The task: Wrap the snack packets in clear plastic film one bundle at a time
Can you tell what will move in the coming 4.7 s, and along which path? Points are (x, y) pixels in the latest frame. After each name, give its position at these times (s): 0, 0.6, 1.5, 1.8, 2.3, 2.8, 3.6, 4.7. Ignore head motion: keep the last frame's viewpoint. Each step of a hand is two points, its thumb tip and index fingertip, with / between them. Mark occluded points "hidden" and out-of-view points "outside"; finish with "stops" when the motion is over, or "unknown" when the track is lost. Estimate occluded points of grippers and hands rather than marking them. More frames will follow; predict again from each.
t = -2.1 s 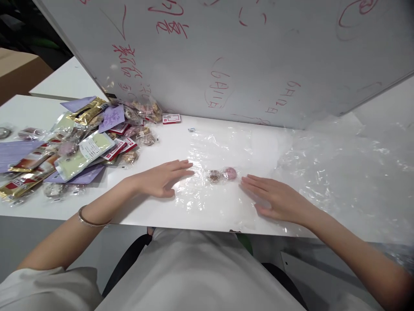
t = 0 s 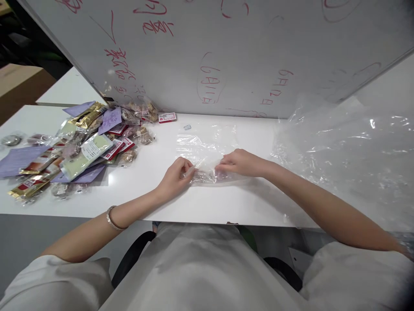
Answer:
clear plastic film sheet: (207, 157) (208, 156) (216, 156) (215, 162) (217, 165) (217, 167) (217, 167) (230, 163)
round brown snack packet: (203, 175) (205, 176) (203, 168) (208, 164) (209, 167) (211, 166) (213, 166) (234, 162)
round pink snack packet: (219, 175) (218, 176) (219, 171) (224, 166) (225, 169) (228, 167) (229, 167) hidden
left hand: (195, 169)/(190, 173) (192, 186)/(203, 171) (188, 174)/(197, 166) (191, 163)/(193, 160) (193, 171)/(199, 167) (203, 171)/(205, 165) (205, 170)/(205, 156) (225, 151)/(240, 158)
right hand: (216, 168)/(225, 178) (219, 190)/(212, 175) (228, 184)/(218, 173) (233, 162)/(239, 168) (239, 177)/(230, 168) (232, 167)/(233, 163) (233, 174)/(230, 160) (237, 169)/(234, 146)

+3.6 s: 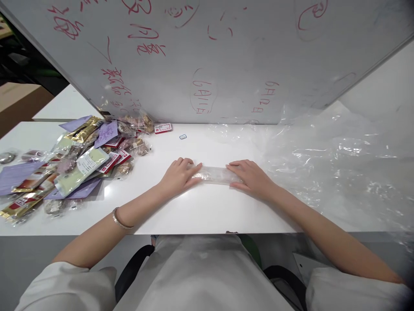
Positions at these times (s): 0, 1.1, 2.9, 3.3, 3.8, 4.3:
clear plastic film sheet: (214, 175) (225, 172) hidden hidden hidden hidden
round brown snack packet: (209, 175) (223, 172) hidden hidden hidden hidden
clear plastic film sheet: hidden hidden hidden (245, 161) (217, 189) (216, 190)
left hand: (202, 179)/(202, 165) (220, 161)/(235, 166) (214, 167)/(216, 165) (207, 152)/(211, 148) (210, 159)/(205, 163) (199, 159)/(193, 150)
right hand: (230, 181)/(226, 168) (233, 177)/(228, 155) unknown

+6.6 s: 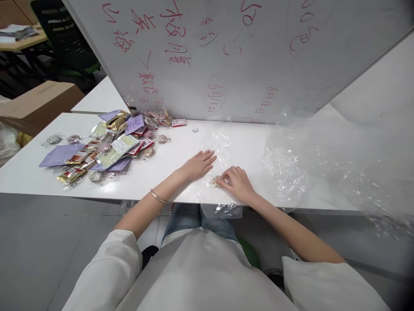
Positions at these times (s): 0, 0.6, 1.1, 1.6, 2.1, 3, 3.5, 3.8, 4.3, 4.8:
clear plastic film sheet: (219, 171) (219, 171) (219, 159) (220, 159) (216, 163) (214, 174) (214, 160) (215, 161) (214, 174) (213, 163)
round golden snack packet: (215, 181) (219, 184) (218, 185) (217, 189) (217, 191) (213, 200) (214, 175) (213, 175) (213, 192) (211, 169)
left hand: (211, 166)/(216, 157) (209, 210)/(219, 185) (212, 181)/(213, 187) (209, 188)/(218, 183) (204, 191)/(209, 192) (198, 201)/(211, 197) (203, 171)/(197, 180) (203, 172)/(206, 163) (196, 188)/(204, 188) (203, 175)/(209, 168)
right hand: (217, 179)/(225, 179) (239, 205)/(226, 186) (228, 185)/(229, 194) (227, 192)/(217, 181) (229, 193)/(222, 193) (229, 204)/(218, 198) (223, 169)/(227, 178) (227, 175)/(223, 164) (228, 192)/(221, 192) (221, 170)/(214, 162)

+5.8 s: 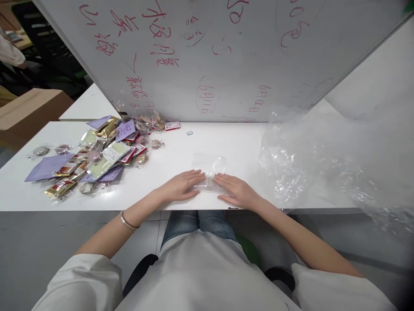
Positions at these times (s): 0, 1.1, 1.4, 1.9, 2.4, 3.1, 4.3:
clear plastic film sheet: (210, 174) (213, 165) (212, 167) (210, 141) (217, 139) (223, 144) hidden
round golden snack packet: (210, 181) (212, 165) (212, 167) (210, 141) (217, 139) (223, 142) hidden
left hand: (199, 191)/(206, 178) (211, 173)/(204, 156) (209, 162)/(202, 151) (209, 137)/(208, 142) (212, 132)/(217, 132) (216, 137)/(223, 141) (227, 145)/(230, 150)
right hand: (220, 195)/(213, 181) (208, 167)/(213, 167) (210, 169)/(210, 170) (211, 149)/(220, 130) (222, 141)/(220, 129) (223, 148)/(220, 148) unknown

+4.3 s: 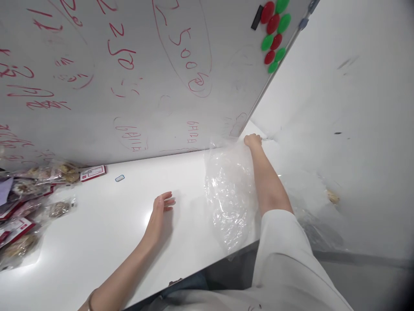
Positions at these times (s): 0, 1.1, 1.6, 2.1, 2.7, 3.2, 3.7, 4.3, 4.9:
large clear plastic film sheet: (231, 194) (222, 201) (146, 246) (167, 233) (148, 212) (154, 209) (149, 218) stops
round reddish-brown snack packet: (60, 208) (60, 208) (60, 208) (60, 208) (60, 208) (60, 208) (47, 218) (129, 272) (129, 272)
round tan snack packet: (23, 245) (23, 245) (23, 245) (23, 245) (23, 245) (23, 245) (23, 245) (23, 245) outside
left hand: (159, 196)/(171, 195) (166, 199)/(170, 199) (87, 210)/(124, 214) (105, 246)/(112, 245) (91, 250)/(102, 246) (99, 230)/(98, 229) (59, 219)/(62, 207) (110, 235)/(108, 215) (51, 254)/(33, 252)

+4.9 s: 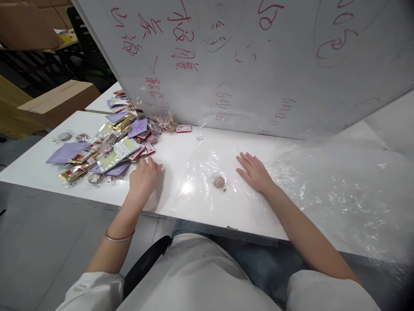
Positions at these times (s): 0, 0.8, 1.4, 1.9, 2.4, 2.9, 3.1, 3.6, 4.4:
large clear plastic film sheet: (217, 173) (217, 173) (217, 173) (217, 173) (217, 173) (217, 173) (216, 172) (218, 164) (218, 165)
round tan snack packet: (140, 166) (220, 187) (220, 187) (220, 187) (220, 187) (220, 187) (220, 187) (209, 178) (207, 182)
left hand: (163, 166)/(154, 161) (183, 190)/(192, 176) (222, 197)/(228, 182) (169, 199)/(187, 186) (178, 187)/(190, 184) (177, 182)/(184, 182) (170, 188)/(180, 182) (178, 182)/(185, 185) (187, 179)/(190, 165)
right hand: (238, 169)/(235, 157) (269, 199)/(257, 185) (254, 205)/(250, 186) (287, 233)/(271, 210) (283, 215)/(265, 203) (265, 218)/(248, 214) (253, 213)/(240, 209) (254, 178)/(249, 191) (250, 177)/(249, 171)

